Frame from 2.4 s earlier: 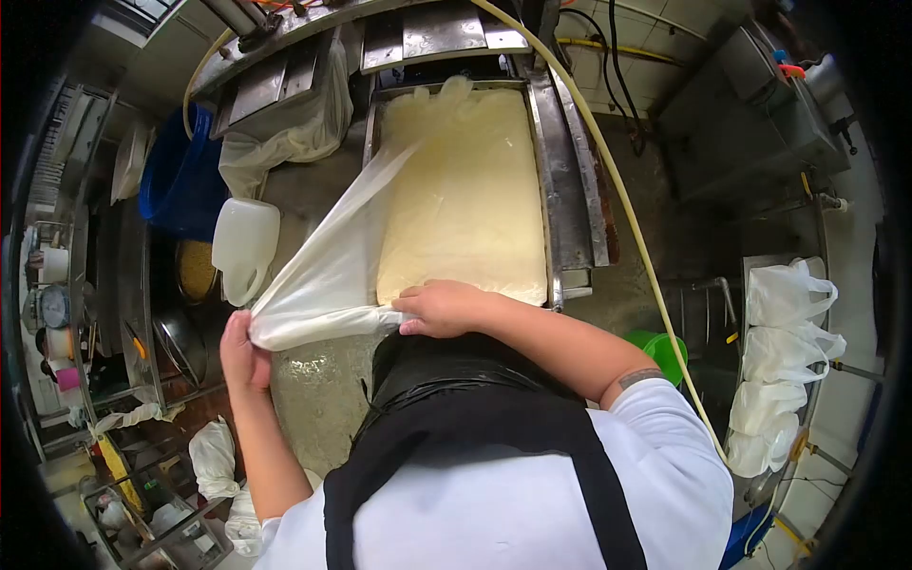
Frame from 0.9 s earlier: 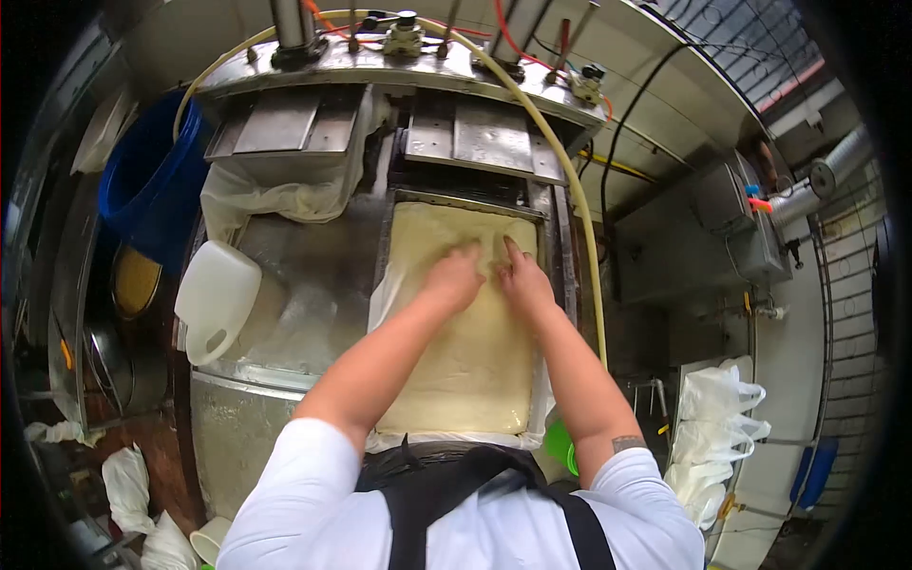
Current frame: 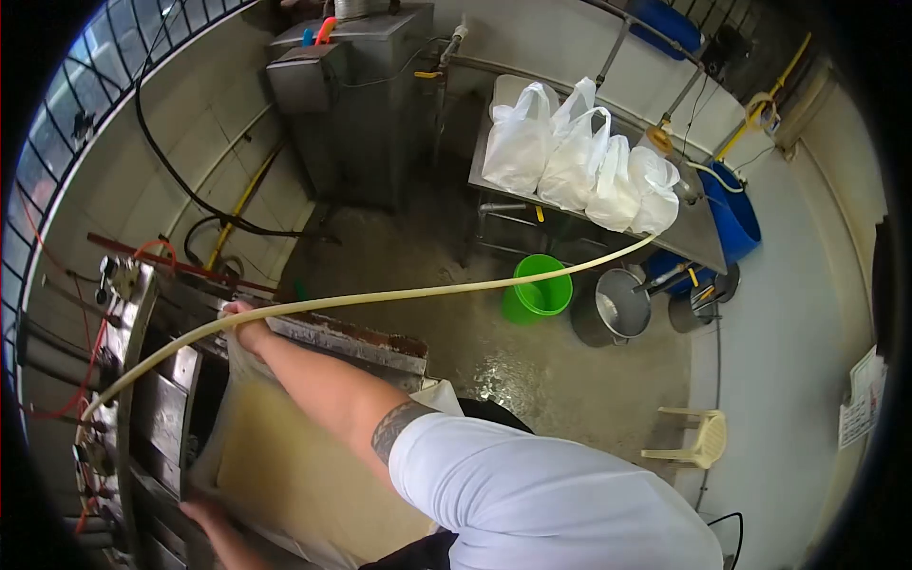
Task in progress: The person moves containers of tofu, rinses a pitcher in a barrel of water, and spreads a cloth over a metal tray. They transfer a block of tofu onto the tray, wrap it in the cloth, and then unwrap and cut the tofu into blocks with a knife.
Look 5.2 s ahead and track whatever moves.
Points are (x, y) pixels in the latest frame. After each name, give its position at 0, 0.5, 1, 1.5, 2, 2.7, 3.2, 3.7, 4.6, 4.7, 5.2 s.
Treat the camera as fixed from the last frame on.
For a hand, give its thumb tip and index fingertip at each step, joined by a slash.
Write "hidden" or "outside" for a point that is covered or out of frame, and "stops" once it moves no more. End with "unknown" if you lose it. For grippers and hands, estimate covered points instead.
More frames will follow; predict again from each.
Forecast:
white cheesecloth: (249, 392) (339, 417) (356, 413) (420, 448) (425, 443) (366, 458) (403, 514) outside stops
left hand: (186, 477)/(183, 467) (314, 454)/(301, 460) (444, 438)/(420, 442) (480, 476)/(460, 480) (513, 466)/(492, 473) (497, 524)/(491, 534) outside outside outside outside unknown
right hand: (223, 320)/(225, 316) (439, 471)/(404, 439) (479, 452)/(456, 440) (522, 466)/(506, 445) (605, 409)/(598, 405) (677, 330)/(676, 331) (621, 396)/(611, 387) (530, 562)/(515, 552) unknown

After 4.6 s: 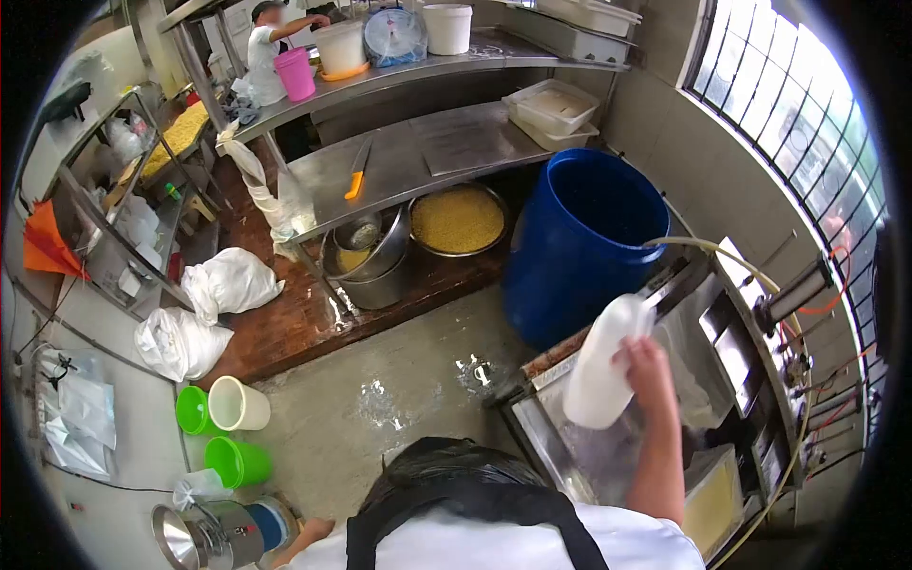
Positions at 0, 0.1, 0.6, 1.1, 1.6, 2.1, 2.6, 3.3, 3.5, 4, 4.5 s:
white cheesecloth: (710, 473) (710, 473) (710, 473) (710, 473) (710, 473) (710, 473) (710, 473) (710, 473) (710, 473) (710, 473) (688, 545)
rectangular metal tofu mold: (711, 502) (711, 502) (711, 502) (711, 502) (711, 502) (711, 502) (711, 502) (711, 502) (711, 502) (711, 502) (668, 535)
white plastic jug: (608, 362) (647, 274) (581, 214) stops
flat metal tray: (475, 141) (475, 141) (475, 141) (475, 141) (475, 141) (453, 186) (514, 322) outside (670, 566) (683, 547) (678, 543)
left hand: (340, 519)/(333, 521) (340, 498)/(335, 505) (364, 225)/(349, 212) (332, 187)/(333, 180) (436, 171)/(432, 152) (426, 214)/(441, 203) (498, 191)/(499, 198) (614, 530)/(605, 526) (630, 542)/(620, 540) (661, 535)/(650, 528) (686, 503)/(676, 490)
right hand: (629, 341)/(620, 345) (683, 263)/(676, 260) (535, 335)/(560, 309) (539, 400)/(571, 404) (517, 363)/(567, 390) (522, 366)/(562, 386) (484, 464)/(520, 469) outside outside outside (695, 566)/(698, 566)

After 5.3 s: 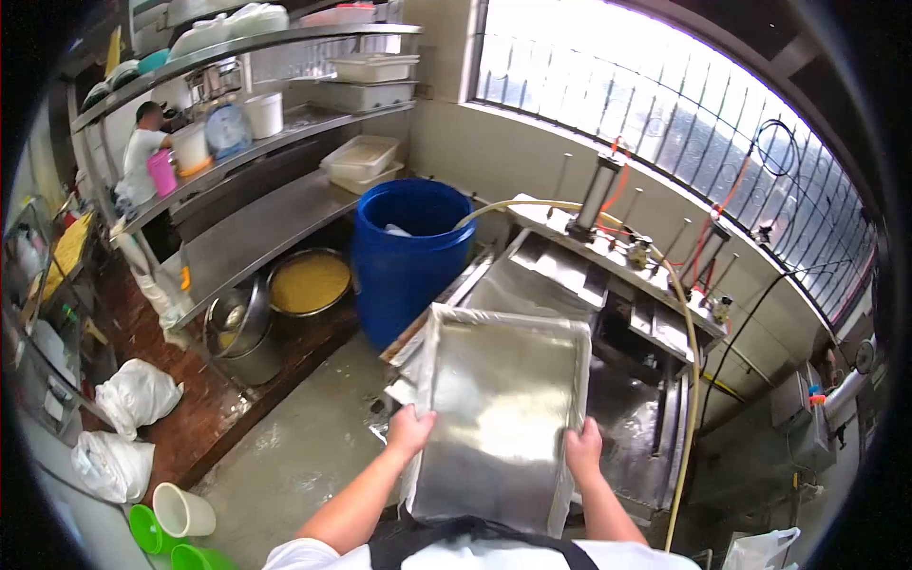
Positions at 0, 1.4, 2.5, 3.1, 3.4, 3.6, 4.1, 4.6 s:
white cheesecloth: (499, 420) (255, 285) (287, 243) (294, 236) (300, 229) (291, 220) (237, 216) (220, 241)
rectangular metal tofu mold: (499, 420) (250, 276) (280, 235) (286, 227) (291, 220) (281, 211) (229, 209) (211, 233)
flat metal tray: (499, 423) (248, 272) (277, 235) (285, 225) (290, 220) (282, 212) (219, 223) (206, 282)
left hand: (434, 410)/(421, 412) (214, 288)/(210, 296) (248, 244)/(241, 238) (259, 255)/(251, 261) (268, 250)/(263, 258) (258, 246)/(259, 253) (202, 208)/(222, 200) (204, 282)/(219, 277)
right hand: (570, 428)/(576, 425) (281, 250)/(290, 249) (311, 238)/(317, 246) (318, 231)/(319, 241) (324, 218)/(327, 221) (305, 200)/(316, 196) (234, 224)/(228, 199) (229, 235)/(213, 221)

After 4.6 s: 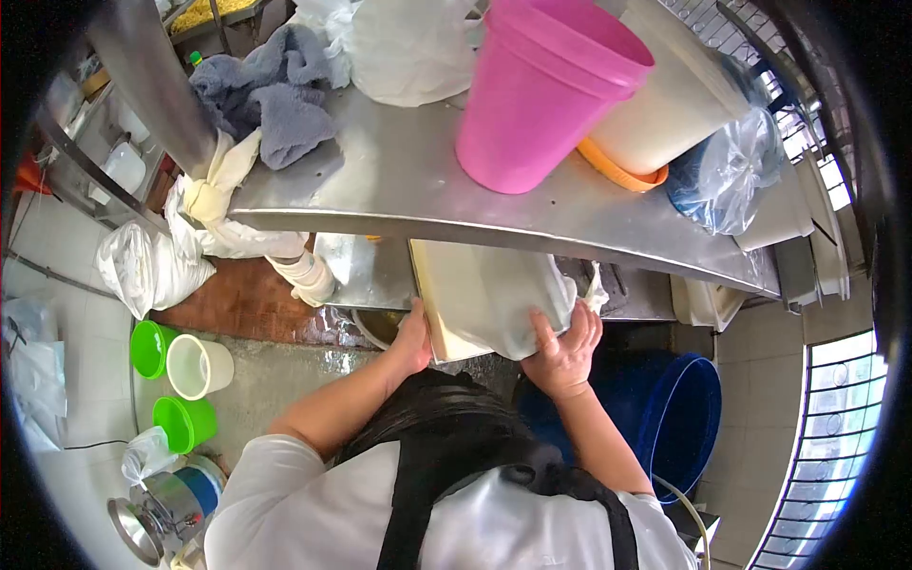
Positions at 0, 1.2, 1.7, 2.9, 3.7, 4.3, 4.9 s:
white cheesecloth: (506, 299) (585, 317) (609, 325) (640, 445) (633, 428) outside outside
rectangular metal tofu mold: (506, 299) (592, 316) (624, 332) (645, 449) (641, 436) outside outside
large tofu slab: (445, 316) (445, 313) (423, 305) (462, 271) stops
flat metal tray: (420, 299) (396, 311) (403, 301) hidden hidden hidden hidden
left hand: (419, 295)/(448, 297) (391, 309)/(402, 323) (360, 299)/(374, 311) (737, 403)/(720, 409) (646, 354)/(629, 356) outside outside
right hand: (534, 338)/(535, 306) (642, 327)/(686, 316) (701, 361)/(697, 348) (618, 537)/(623, 532) (626, 534)/(634, 530) outside outside

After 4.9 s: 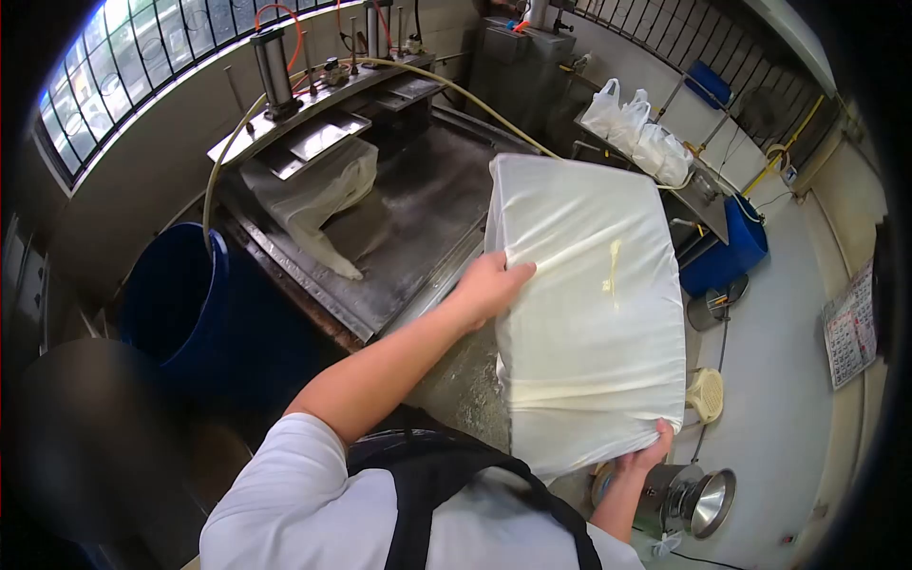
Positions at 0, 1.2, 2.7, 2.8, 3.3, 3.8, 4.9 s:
white cheesecloth: (591, 306) (449, 166) (436, 170) stops
rectangular metal tofu mold: (591, 306) (449, 166) (436, 170) stops
left hand: (529, 265)/(523, 269) (489, 159)/(479, 154) (516, 369)/(508, 378) (521, 413)/(517, 421) (477, 500)/(474, 505) outside outside
right hand: (659, 417)/(656, 394) (496, 138)/(496, 135) (500, 292)/(479, 298) (511, 321)/(485, 331) (407, 451)/(393, 454) outside (385, 448)/(386, 439)

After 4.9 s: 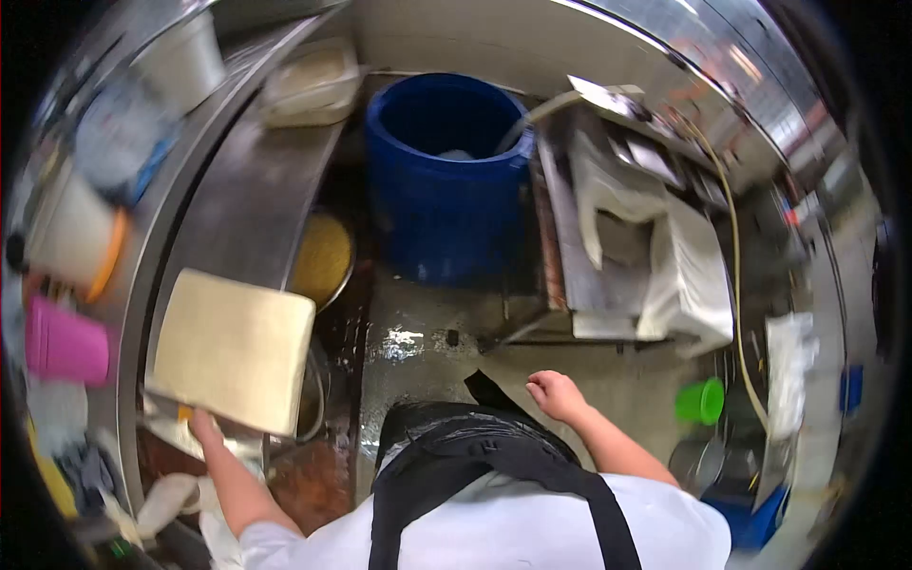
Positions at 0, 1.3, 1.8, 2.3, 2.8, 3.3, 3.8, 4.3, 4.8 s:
white cheesecloth: (688, 274) (728, 271) (721, 268) (720, 271) (720, 270) (732, 267) (740, 269) stops
rectangular metal tofu mold: (688, 274) (731, 271) (722, 268) (730, 269) stops
knife with orange handle: (185, 413) (724, 268) (700, 257) (714, 267) (746, 283) stops
left hand: (201, 398)/(202, 402) (702, 302)/(695, 300) (697, 299)/(691, 297) (715, 309)/(710, 310) (744, 313)/(733, 301) stops
right hand: (530, 384)/(532, 379) (722, 322)/(723, 317) (712, 312)/(711, 312) (735, 283)/(731, 283) (727, 270)/(724, 277) (737, 270)/(735, 274) (744, 272)/(742, 277) (748, 274)/(746, 277) (751, 272)/(749, 274)

